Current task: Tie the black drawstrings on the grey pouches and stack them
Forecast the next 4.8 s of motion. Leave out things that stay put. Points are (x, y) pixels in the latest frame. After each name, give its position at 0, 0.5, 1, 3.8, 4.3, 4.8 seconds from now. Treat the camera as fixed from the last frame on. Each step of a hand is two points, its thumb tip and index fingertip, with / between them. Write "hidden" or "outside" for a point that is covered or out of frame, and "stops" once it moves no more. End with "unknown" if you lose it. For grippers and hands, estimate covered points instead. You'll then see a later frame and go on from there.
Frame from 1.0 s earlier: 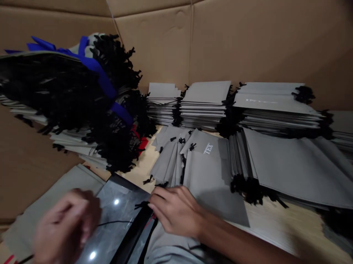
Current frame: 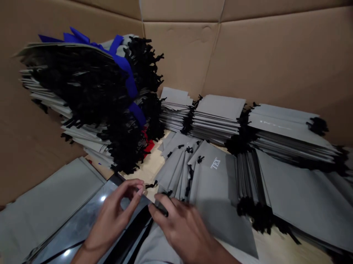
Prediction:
bunch of grey pouches with black drawstrings: (181, 175) (180, 174) (180, 180) (179, 182) (177, 174) (165, 180)
left hand: (142, 191)/(143, 184) (158, 198)/(165, 192) (154, 189)/(155, 181) unknown
right hand: (158, 217)/(149, 206) (162, 210)/(162, 214) (208, 207)/(205, 195) (209, 189)/(214, 161) (186, 166)/(188, 161) (182, 180)/(176, 163)

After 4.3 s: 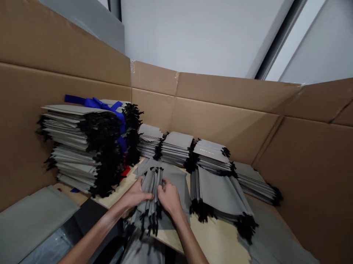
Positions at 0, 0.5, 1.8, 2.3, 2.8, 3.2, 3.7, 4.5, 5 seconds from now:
bunch of grey pouches with black drawstrings: (151, 194) (141, 196) (169, 202) (158, 199) (158, 203) (164, 193) (162, 195) (159, 193) (160, 189)
left hand: (153, 184)/(153, 181) (156, 185)/(151, 181) (159, 204)/(153, 192) unknown
right hand: (158, 185)/(160, 182) (154, 194)/(150, 183) (180, 209)/(178, 198) (162, 178)/(169, 173) (134, 166)/(136, 162) (155, 201)/(154, 203) (164, 217)/(158, 207) (160, 209)/(155, 212) (160, 206)/(158, 209)

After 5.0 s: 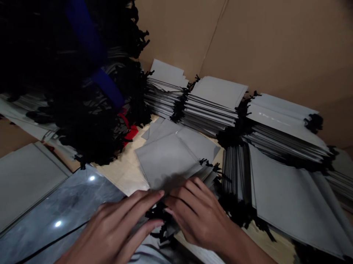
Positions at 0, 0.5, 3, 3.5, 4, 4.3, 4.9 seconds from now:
left hand: (153, 223)/(165, 198) (153, 231)/(162, 216) unknown
right hand: (170, 205)/(168, 205) (168, 223)/(169, 229) (168, 232)/(160, 220) (166, 236)/(160, 226) (162, 225)/(163, 229) (161, 255)/(162, 228) (154, 196)/(151, 201)

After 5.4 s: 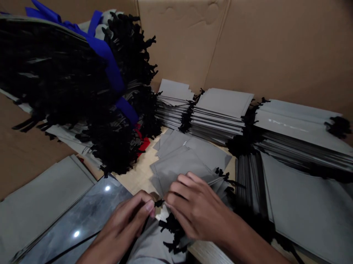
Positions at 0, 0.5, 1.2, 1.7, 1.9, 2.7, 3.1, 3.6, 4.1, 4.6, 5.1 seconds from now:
left hand: (153, 205)/(153, 213) (155, 216)/(161, 213) (160, 206)/(163, 203) (162, 207)/(168, 210) (166, 204)/(161, 216) (152, 185)/(157, 194) (145, 180)/(149, 194) (168, 213)/(175, 211) (168, 214)/(174, 218) (168, 198)/(166, 209) (158, 191)/(159, 205)
right hand: (171, 204)/(169, 206) (171, 217)/(170, 223) (178, 204)/(176, 210) (175, 207)/(172, 207) (174, 210)/(176, 221) (188, 188)/(186, 195) (188, 195)/(185, 201) (181, 210)/(180, 215) (181, 212)/(181, 220) (177, 204)/(176, 208) (190, 203)/(179, 205)

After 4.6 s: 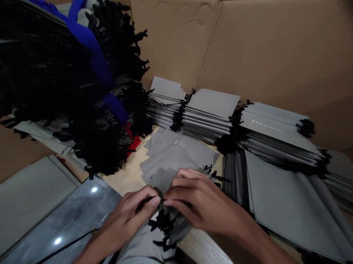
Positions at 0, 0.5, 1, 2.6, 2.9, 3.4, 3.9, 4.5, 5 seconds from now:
bunch of grey pouches with black drawstrings: (175, 182) (175, 183) (175, 185) (179, 188) (178, 188) (178, 187) (180, 184) (179, 179) (179, 182)
left hand: (157, 198)/(155, 209) (147, 192)/(148, 206) (159, 217)/(155, 218) (164, 218)/(166, 211) (155, 223)/(161, 210) (155, 211)/(156, 211) (159, 210)/(162, 201) (157, 197)/(151, 206) (153, 206)/(155, 204)
right hand: (166, 203)/(165, 207) (179, 201)/(168, 205) (180, 196)/(174, 202) (179, 199)/(174, 198) (180, 197)/(175, 196) (185, 204)/(176, 198) (166, 206)/(169, 200) (160, 205)/(164, 206) (157, 205)/(163, 210)

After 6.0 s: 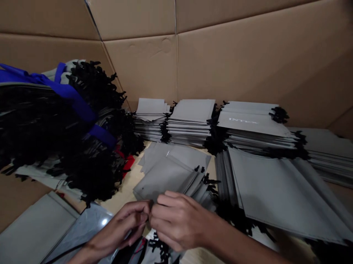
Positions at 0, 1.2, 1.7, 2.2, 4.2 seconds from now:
bunch of grey pouches with black drawstrings: (170, 192) (173, 201) (168, 202) (141, 219) (189, 207)
left hand: (148, 211)/(143, 224) (145, 208)/(144, 220) (116, 198)/(118, 210) (98, 186)/(122, 183) unknown
right hand: (153, 228)/(158, 227) (173, 194)/(169, 193) (163, 194)/(162, 199) (145, 251)/(152, 253) (193, 210)/(198, 192)

